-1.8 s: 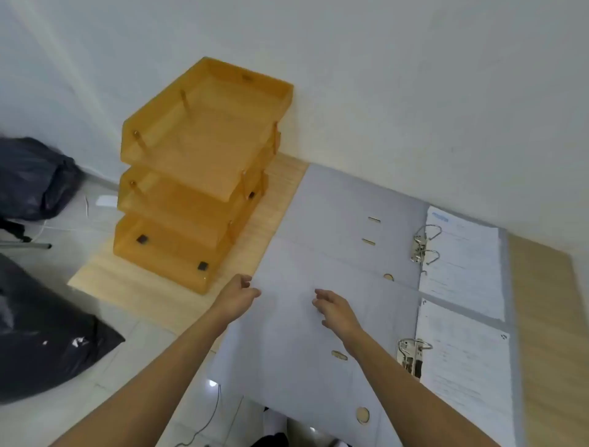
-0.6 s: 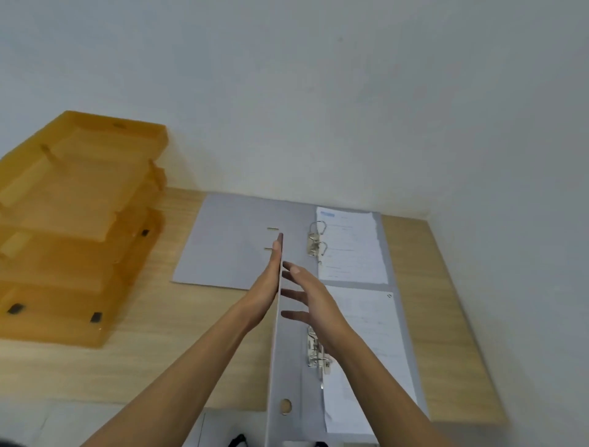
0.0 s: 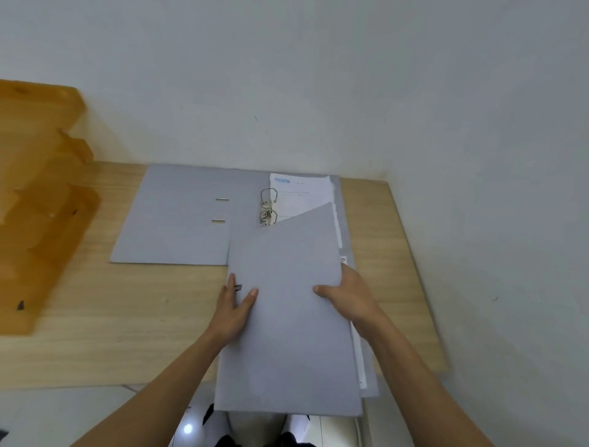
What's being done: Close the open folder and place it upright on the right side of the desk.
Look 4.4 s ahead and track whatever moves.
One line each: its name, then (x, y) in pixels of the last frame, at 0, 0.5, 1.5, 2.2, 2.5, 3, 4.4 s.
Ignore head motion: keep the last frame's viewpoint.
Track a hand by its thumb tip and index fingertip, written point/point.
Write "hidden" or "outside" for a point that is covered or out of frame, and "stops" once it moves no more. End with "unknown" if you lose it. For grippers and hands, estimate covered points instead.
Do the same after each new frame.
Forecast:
grey lever arch folder: (290, 318) (309, 320) (311, 323) (371, 261) (396, 229) (423, 210) (439, 171)
left hand: (256, 290)/(232, 274) (281, 307)/(256, 301) (261, 276)/(285, 297) (392, 262)/(394, 237) (394, 271)/(387, 204) (408, 259)/(397, 203) (433, 222)/(412, 177)
right hand: (318, 290)/(317, 269) (348, 312)/(368, 285) (309, 300)/(325, 285) (390, 230)/(395, 218) (386, 246)/(403, 219) (417, 247)/(434, 226) (435, 221)/(436, 217)

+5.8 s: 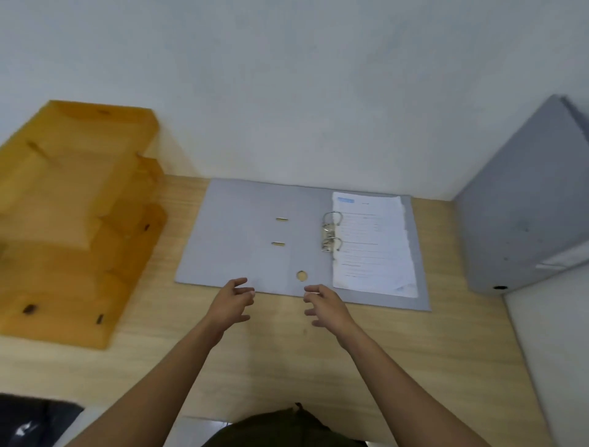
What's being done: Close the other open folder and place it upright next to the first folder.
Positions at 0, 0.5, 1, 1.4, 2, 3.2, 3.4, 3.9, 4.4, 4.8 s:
grey lever arch folder: (306, 238) (306, 238) (302, 238) (314, 231) (342, 229) (353, 267) (353, 265) (368, 254) (399, 218) (431, 219)
left hand: (251, 294)/(246, 282) (189, 275)/(165, 264) (175, 230)/(191, 235) (214, 195)/(257, 198) (318, 240)/(309, 233) (344, 283)/(316, 259) (344, 273)/(323, 264) (365, 230)/(381, 242) (452, 268)/(438, 229) (461, 301)/(450, 248)
right hand: (307, 293)/(302, 290) (265, 279)/(267, 265) (256, 264)/(261, 253) (254, 213)/(251, 210) (365, 236)/(360, 215) (364, 285)/(371, 262) (363, 279)/(370, 263) (394, 243)/(397, 238) (463, 231)/(459, 206) (472, 275)/(486, 240)

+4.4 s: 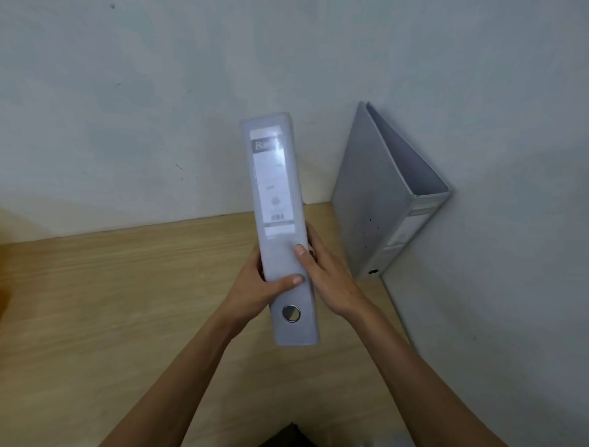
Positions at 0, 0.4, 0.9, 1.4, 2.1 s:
grey lever arch folder: (281, 230) (315, 224) (348, 216) (343, 203) (346, 201)
left hand: (300, 278)/(287, 243) (328, 302)/(312, 254) (349, 285)/(327, 235) (354, 265)/(334, 220) (355, 263)/(339, 225)
right hand: (291, 244)/(296, 218) (323, 278)/(335, 240) (363, 280)/(367, 266) (365, 256)/(372, 262) (367, 252)/(372, 260)

